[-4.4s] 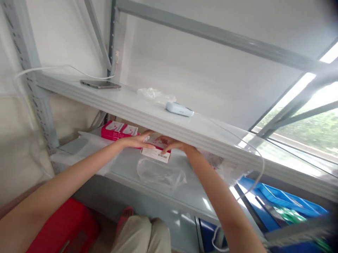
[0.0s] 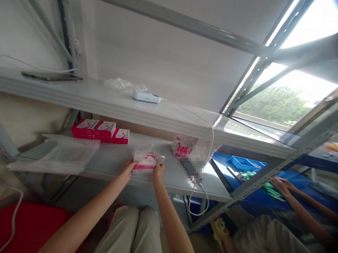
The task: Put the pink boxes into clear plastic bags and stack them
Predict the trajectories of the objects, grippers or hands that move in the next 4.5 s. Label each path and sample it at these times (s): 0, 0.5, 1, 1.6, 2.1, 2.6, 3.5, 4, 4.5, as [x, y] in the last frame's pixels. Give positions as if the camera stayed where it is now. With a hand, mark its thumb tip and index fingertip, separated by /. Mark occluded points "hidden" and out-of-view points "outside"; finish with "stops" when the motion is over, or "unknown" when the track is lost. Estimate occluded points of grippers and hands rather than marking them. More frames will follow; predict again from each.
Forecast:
left hand: [139, 161]/[138, 161] [132, 153]/[132, 151] [143, 144]/[144, 145] [155, 150]/[155, 153] [161, 148]/[159, 151] [148, 145]/[149, 148] unknown
right hand: [158, 160]/[155, 162] [165, 159]/[163, 156] [154, 148]/[156, 152] [157, 143]/[156, 148] [145, 152]/[145, 149] [153, 146]/[147, 151] [151, 154]/[148, 155] [154, 154]/[153, 155] [161, 162]/[159, 164]

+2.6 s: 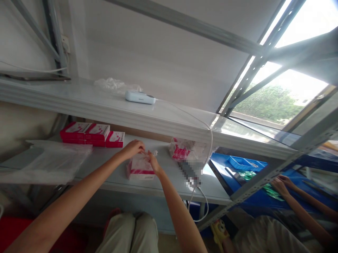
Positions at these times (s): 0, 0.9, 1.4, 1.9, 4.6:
pink and white box stack: [142, 170] [142, 170] [142, 170] [142, 170] [182, 152]
clear plastic bag: [142, 165] [141, 167] [143, 167] [141, 166] [182, 153]
right hand: [149, 149]/[142, 155] [147, 157]/[144, 159] [150, 158]/[148, 159] [157, 166]/[155, 169] [183, 157]/[190, 153]

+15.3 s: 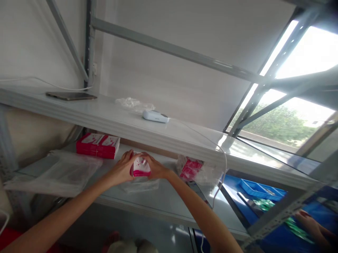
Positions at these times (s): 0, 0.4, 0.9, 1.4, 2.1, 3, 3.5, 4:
pink and white box stack: [141, 167] [148, 176] [145, 174] [140, 168] [141, 167] [144, 167] stops
clear plastic bag: [140, 184] [140, 184] [140, 183] [135, 178] [137, 175] [138, 173] [143, 170] [141, 170]
left hand: [132, 177]/[141, 156] [138, 189]/[146, 166] [131, 177]/[133, 173] [127, 170]/[128, 174] [125, 174]/[129, 176] [143, 174]/[147, 158] [136, 170]/[136, 166] unknown
right hand: [146, 182]/[139, 157] [157, 192]/[145, 168] [155, 185]/[144, 169] [149, 179]/[138, 163] [149, 177]/[140, 162] [146, 175]/[139, 160] [155, 167]/[150, 157] [152, 163]/[153, 165]

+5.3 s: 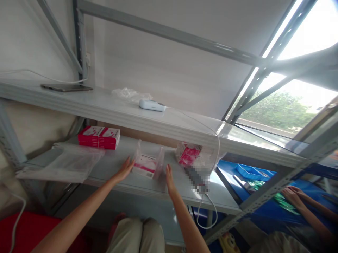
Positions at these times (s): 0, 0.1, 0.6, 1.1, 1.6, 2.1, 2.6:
right hand: [168, 165]/[167, 162] [162, 167]/[161, 165] [162, 164]/[167, 159] [159, 146]/[158, 152] [155, 152]/[155, 151] unknown

